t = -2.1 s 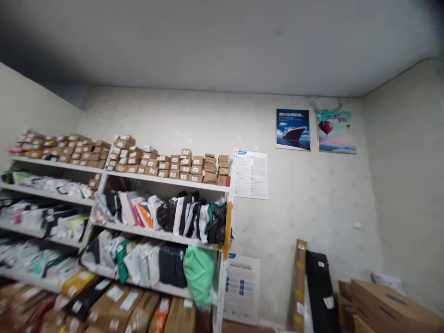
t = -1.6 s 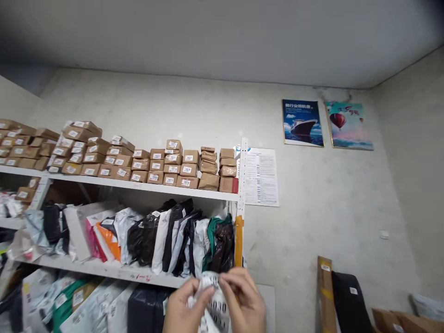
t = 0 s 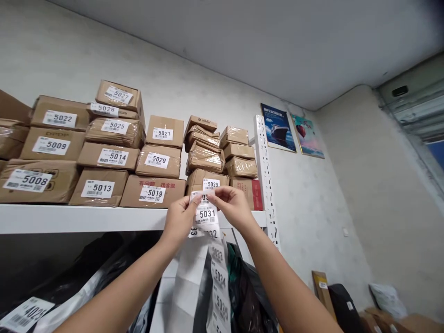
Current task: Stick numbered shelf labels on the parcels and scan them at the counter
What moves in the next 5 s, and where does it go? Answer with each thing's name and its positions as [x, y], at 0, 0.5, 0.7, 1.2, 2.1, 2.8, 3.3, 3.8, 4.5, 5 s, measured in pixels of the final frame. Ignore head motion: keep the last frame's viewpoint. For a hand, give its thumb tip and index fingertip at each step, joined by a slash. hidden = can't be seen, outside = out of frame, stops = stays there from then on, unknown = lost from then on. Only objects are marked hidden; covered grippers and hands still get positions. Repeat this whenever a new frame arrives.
strip of numbered labels: [214, 252] [214, 247] [206, 247] [203, 241] [206, 232] [192, 230] [195, 226] [184, 218] [181, 221] [182, 230]
small flat cardboard box: [201, 123] [201, 123] [201, 123] [201, 123] [201, 123] [201, 123] [201, 123] [201, 123] [196, 122] [205, 111]
left hand: [203, 194]/[202, 208] [216, 195]/[211, 200] [207, 194]/[207, 203] [206, 182]/[205, 180] [201, 179]/[194, 190] [195, 169]/[193, 168] [193, 172]/[175, 184] [179, 179]/[162, 192] [175, 182]/[160, 195] [176, 189]/[160, 201]
right hand: [206, 194]/[210, 195] [217, 152]/[217, 153] [210, 157]/[214, 148] [204, 181]/[204, 177] [207, 134]/[210, 126] [192, 168]/[195, 165] [212, 118]/[210, 118] [210, 120]/[206, 114] [205, 126]/[199, 120] [210, 145]/[204, 140]

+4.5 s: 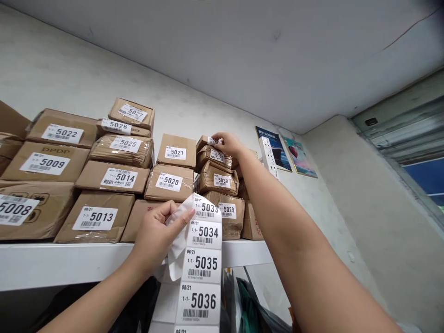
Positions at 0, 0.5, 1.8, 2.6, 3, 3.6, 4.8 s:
strip of numbered labels: [202, 264] [205, 278] [220, 284] [197, 315] outside outside outside
small flat cardboard box: [207, 142] [228, 133] [231, 135] [216, 141] stops
label 5033: hidden hidden hidden hidden hidden [312, 301] [258, 218]
left hand: [193, 210]/[173, 225] [196, 218]/[173, 234] [202, 237]/[176, 256] [202, 243]/[181, 261] [251, 283]/[239, 245] [315, 301]/[307, 318] [279, 254]/[270, 288]
right hand: [215, 146]/[209, 140] [229, 167]/[226, 162] [239, 147]/[239, 136] [208, 299]/[196, 225] [270, 278]/[267, 274] [318, 291]/[314, 293] [260, 215]/[260, 204]

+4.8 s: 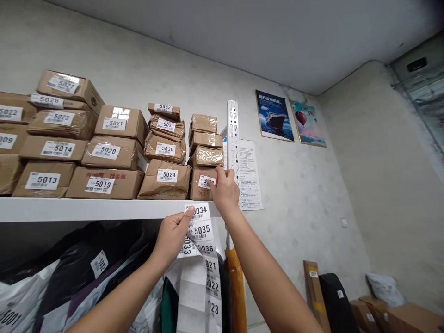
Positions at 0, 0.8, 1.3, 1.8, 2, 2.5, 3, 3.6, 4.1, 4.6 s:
strip of numbered labels: [204, 259] [209, 250] [201, 235] [196, 238] [196, 237] [206, 232] [206, 228] [185, 233] [178, 237] [192, 239]
label 5034: hidden hidden [198, 179] [208, 157] stops
label 5035: hidden hidden hidden hidden hidden hidden [193, 154] [211, 140] stops
left hand: [195, 207]/[185, 231] [204, 208]/[201, 219] [199, 188]/[200, 194] [190, 195]/[190, 208] [186, 193]/[187, 207] [197, 181]/[198, 194] [194, 181]/[194, 192] [181, 194]/[178, 211] [172, 193]/[170, 209] [192, 189]/[193, 195]
right hand: [210, 180]/[212, 170] [208, 203]/[208, 206] [204, 174]/[202, 177] [209, 155]/[213, 145] [205, 160]/[208, 159] [202, 180]/[204, 179] [200, 144]/[200, 147] [210, 136]/[217, 130] [210, 146]/[213, 139] unknown

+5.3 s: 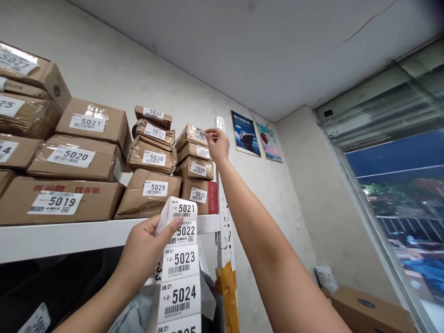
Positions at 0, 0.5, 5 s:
strip of numbered labels: [180, 264] [149, 264] outside
left hand: [186, 220]/[184, 228] [155, 232]/[155, 242] outside
right hand: [208, 136]/[206, 136] [204, 139]/[204, 133] outside

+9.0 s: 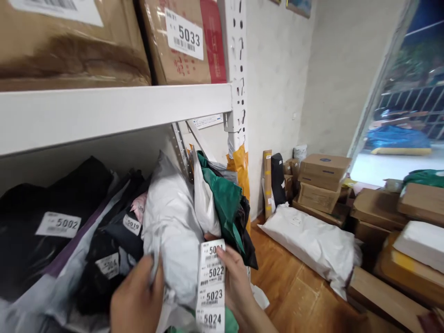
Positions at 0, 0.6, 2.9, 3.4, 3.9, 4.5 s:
strip of numbered labels: [212, 287] [204, 322] [194, 274] [195, 273] [195, 266] [276, 299]
light grey plastic mailer: hidden [158, 246] [136, 294] stops
white padded mailer: [204, 199] [204, 199] [189, 187] [209, 177] stops
green plastic mailer: [225, 203] [225, 203] [225, 203] [225, 203] [225, 203] [211, 230]
right hand: [215, 250]/[209, 243] [204, 271]/[199, 270] [185, 209]/[185, 213] [187, 214]/[186, 209] [187, 224]/[186, 217] [265, 269]/[245, 255]

